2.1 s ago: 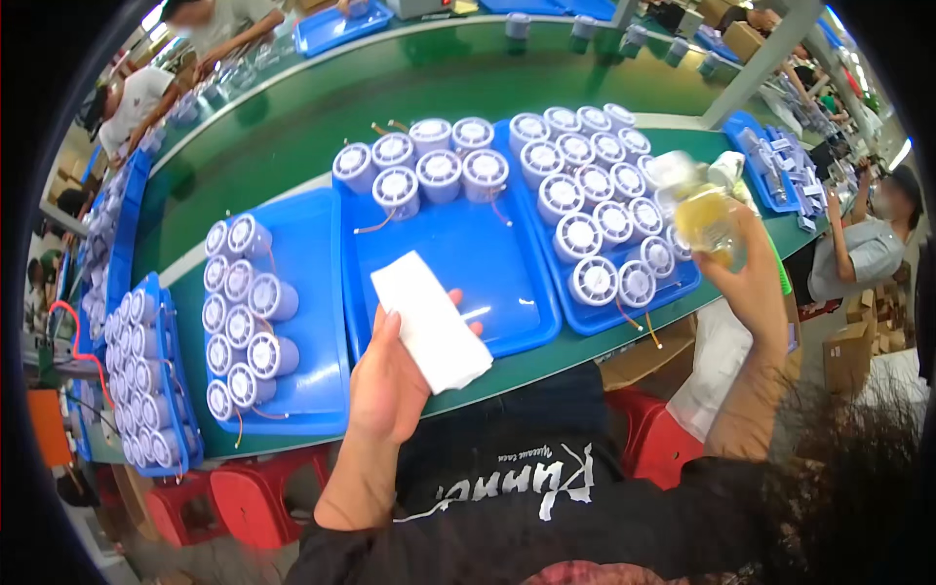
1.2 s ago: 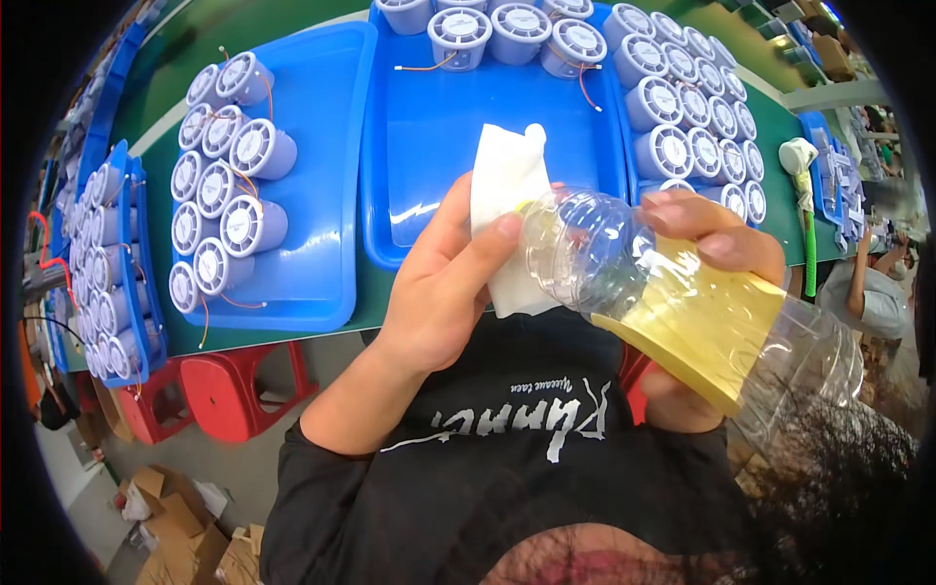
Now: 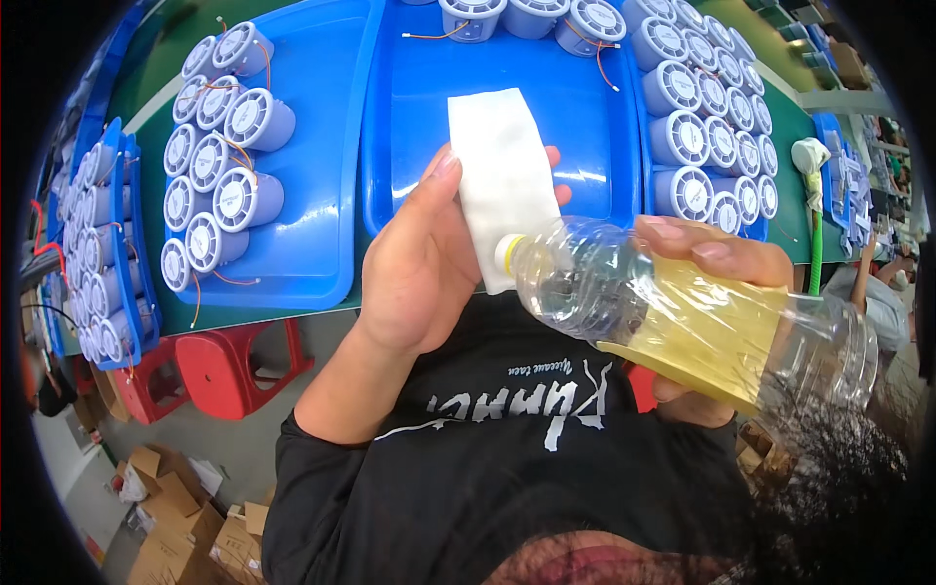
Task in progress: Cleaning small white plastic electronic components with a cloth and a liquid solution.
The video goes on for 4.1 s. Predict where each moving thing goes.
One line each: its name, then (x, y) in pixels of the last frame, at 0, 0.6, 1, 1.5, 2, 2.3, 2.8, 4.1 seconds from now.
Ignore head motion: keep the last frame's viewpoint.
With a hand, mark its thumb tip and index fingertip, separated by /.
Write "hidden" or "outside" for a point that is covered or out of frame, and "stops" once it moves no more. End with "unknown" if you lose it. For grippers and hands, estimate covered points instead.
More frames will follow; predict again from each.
white cleaning cloth: (502, 183) (524, 199) (512, 206) (517, 217) (517, 228) (522, 229) (529, 242) (534, 231)
clear plastic bottle with yellow label: (687, 317) (770, 203) (831, 205) (816, 200) stops
blue tray full of white components: (702, 129) (702, 129) (702, 129) (702, 129) (702, 129) (714, 116) outside outside
left hand: (442, 145)/(519, 125) (478, 153)/(536, 140) (474, 169)/(524, 150) (486, 185)/(532, 162) (484, 197)/(531, 174) (495, 197)/(537, 183) (521, 240)/(543, 206) (525, 225)/(550, 190)
right hand: (654, 402)/(708, 219) (737, 209)/(721, 184) (816, 189)/(821, 178) (778, 193)/(782, 169) (767, 266)/(761, 263) (734, 237)/(719, 234) (716, 91)/(711, 98) outside

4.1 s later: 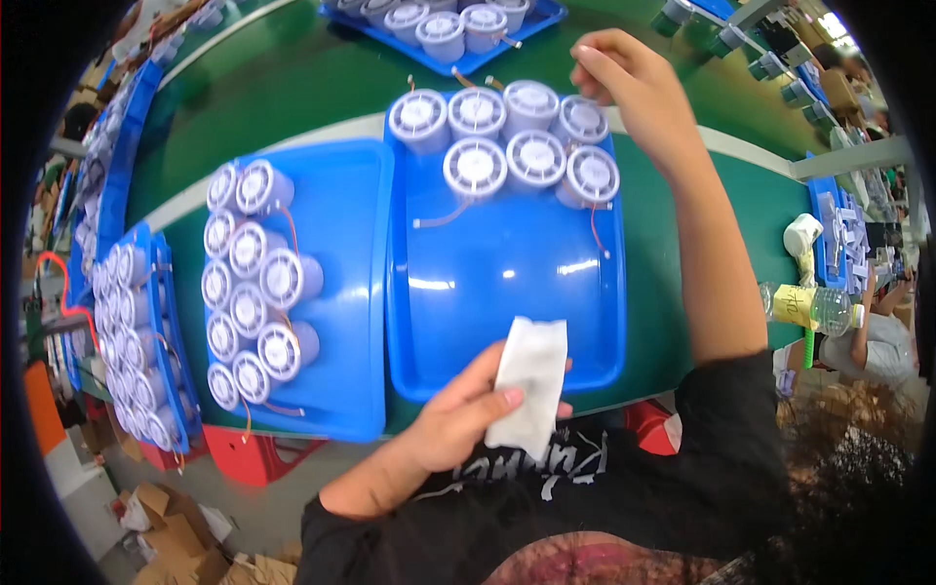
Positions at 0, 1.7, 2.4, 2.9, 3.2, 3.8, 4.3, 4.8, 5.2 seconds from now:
white cleaning cloth: (529, 385) (505, 426) (589, 368) (594, 384) (590, 369) (612, 330) (628, 112) (670, 129) (703, 314)
empty blue plastic tray: hidden hidden hidden hidden hidden hidden (595, 71) (623, 84) (678, 215)
white cylindrical component with wire: (290, 278) (301, 285) (488, 423) (513, 391) (509, 393) (504, 381) (499, 373) (500, 386) (503, 386)
left hand: (521, 387)/(546, 342) (309, 312)/(276, 269) (456, 458)/(449, 346) (492, 425)/(470, 346) (497, 436)/(464, 343) (493, 416)/(471, 336) (486, 405)/(470, 331) (486, 417)/(472, 343) (491, 418)/(474, 339)
right hand: (582, 56)/(574, 58) (520, 415)/(490, 406) (620, 350)/(576, 324) (601, 372)/(561, 351) (612, 348)/(567, 332) (636, 327)/(597, 302) (644, 87)/(615, 77) (686, 103)/(662, 110) (729, 284)/(696, 288)

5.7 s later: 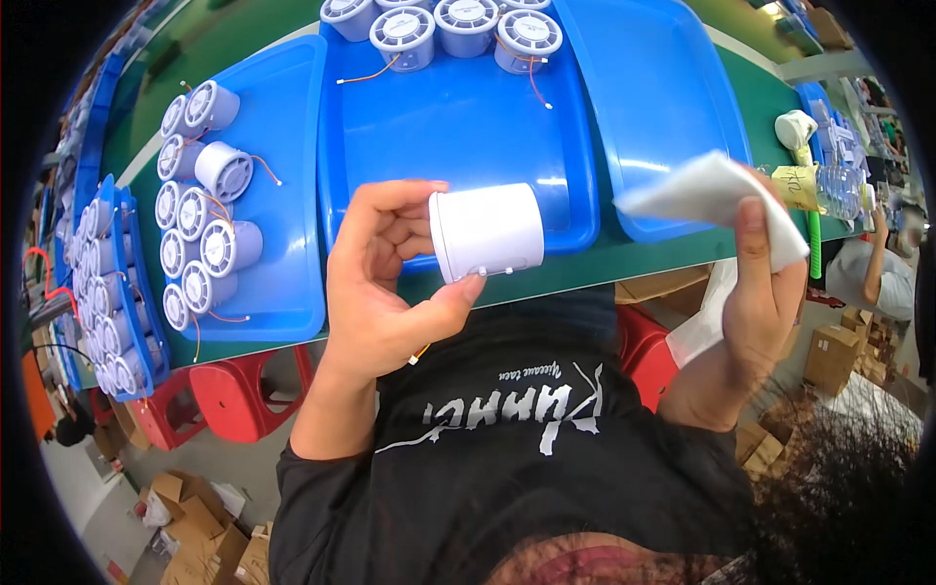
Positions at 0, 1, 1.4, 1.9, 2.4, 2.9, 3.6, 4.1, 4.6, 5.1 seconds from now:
white cleaning cloth: (712, 200) (499, 321) (496, 339) (510, 421) (425, 250) (333, 316) (453, 240) (512, 258) (531, 269) (611, 203)
white cylindrical component with wire: (486, 231) (465, 322) (467, 380) (434, 353) (356, 268) (299, 265) (413, 168) (472, 202) (499, 214) (494, 223)
left hand: (476, 280)/(441, 184) (475, 369)/(449, 267) (445, 387)/(463, 349) (409, 373)/(380, 302) (359, 317)/(298, 233) (305, 313)/(252, 227) (378, 248)/(337, 115) (444, 261)/(430, 150) (467, 276)/(437, 149) (444, 267)/(424, 146)
right hand: (749, 195)/(721, 173) (485, 377)/(491, 291) (469, 386)/(464, 341) (507, 293)/(452, 403) (439, 222)/(412, 205) (323, 303)/(341, 259) (446, 206)/(469, 180) (506, 238)/(525, 209) (532, 252)/(548, 229) (662, 141)/(565, 139)

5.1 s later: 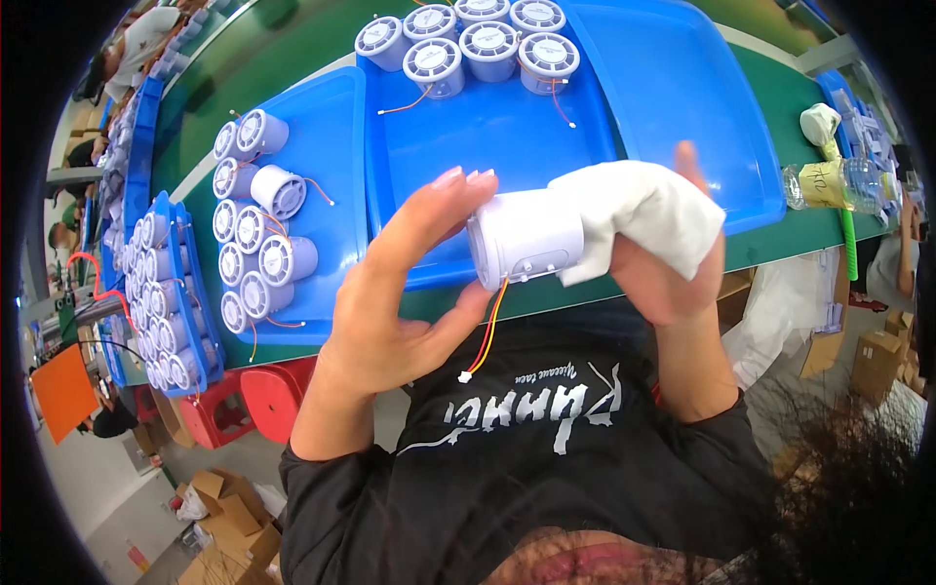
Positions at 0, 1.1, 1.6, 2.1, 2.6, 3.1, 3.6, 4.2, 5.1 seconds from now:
white cleaning cloth: (639, 215) (614, 172) (597, 199) (580, 204) (575, 224) (561, 228) (572, 212) (576, 254) (564, 244)
white cylindrical component with wire: (526, 235) (496, 233) (482, 239) (426, 196) (390, 83) stops
white cylindrical component with wire: (278, 192) (278, 192) (278, 192) (278, 192) (280, 190) (282, 189) (362, 201) (483, 229) (485, 214)
left hand: (486, 276)/(462, 170) (466, 279)/(405, 169) (447, 283)/(390, 182) (392, 237)/(383, 153) (382, 105)/(396, 37) (298, 193)/(265, 162) (386, 266)/(349, 149) (464, 276)/(446, 188) (485, 258)/(445, 179)
right hand: (686, 152)/(592, 157) (644, 196)/(592, 143) (652, 171)/(594, 161) (650, 168)/(584, 157) (645, 196)/(587, 184) (623, 188)/(567, 187) (624, 191)/(575, 184) (538, 241)/(537, 217) (563, 225)/(541, 222)

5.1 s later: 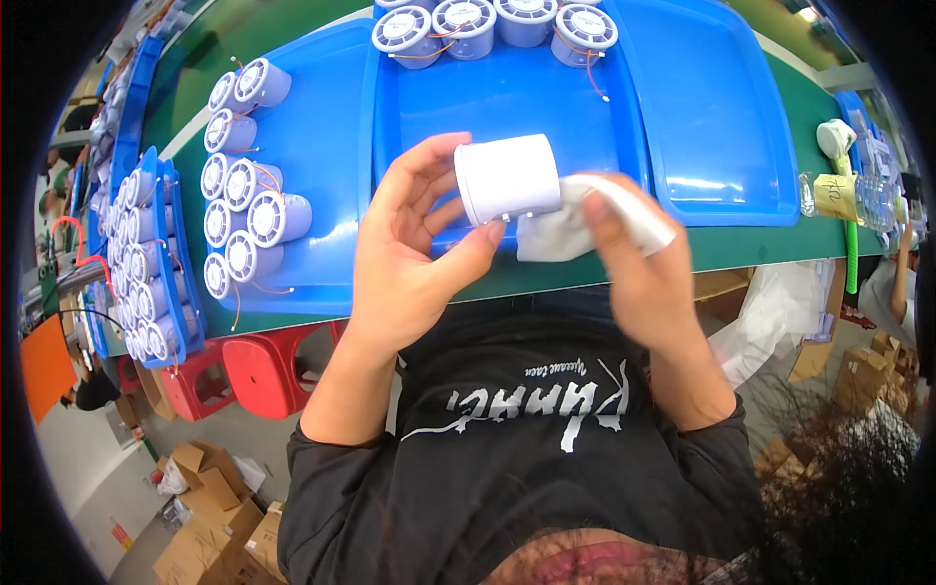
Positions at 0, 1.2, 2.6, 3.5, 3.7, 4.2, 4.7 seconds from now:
white cleaning cloth: (588, 219) (572, 447) (595, 279) (609, 251) (609, 246) (587, 241) (684, 136)
white cylindrical component with wire: (507, 178) (556, 398) (549, 244) (549, 212) (550, 211) (535, 205) (557, 210)
left hand: (501, 226)/(463, 139) (501, 398)/(556, 362) (489, 266)/(530, 192) (521, 280)/(491, 151) (525, 269)/(491, 148) (495, 257)/(507, 162) (510, 260)/(473, 119)
right hand: (590, 198)/(563, 194) (540, 309)/(475, 368) (627, 210)/(576, 233) (588, 233)/(587, 220) (580, 243)/(587, 226) (593, 156)/(550, 184) (728, 193)/(699, 140)

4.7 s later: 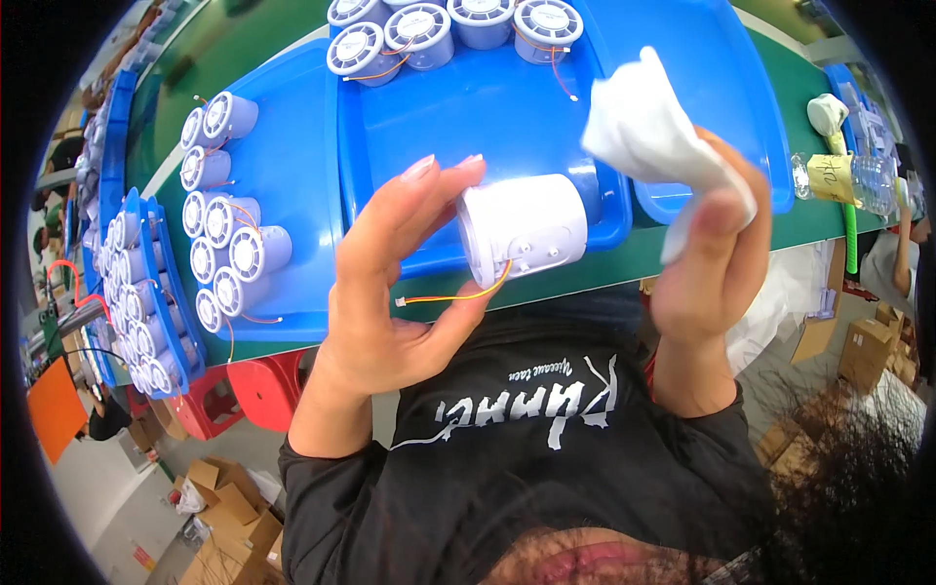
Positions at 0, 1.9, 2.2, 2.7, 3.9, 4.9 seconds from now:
white cleaning cloth: (658, 135) (585, 339) (523, 292) (509, 299) (526, 268) (529, 275)
white cylindrical component with wire: (522, 228) (512, 66) stops
white cylindrical component with wire: (230, 116) (230, 116) (230, 116) (230, 116) (284, 141) (291, 189)
left hand: (484, 277)/(418, 146) (558, 357)/(594, 308) (553, 557)/(607, 531) (438, 548)/(515, 559) (276, 148)/(270, 111) (180, 251)/(191, 221)
right hand: (709, 197)/(676, 136) (592, 341)/(539, 300) (569, 275)/(527, 281) (533, 280)/(504, 289) (550, 242)/(528, 251) (548, 254)/(528, 263)

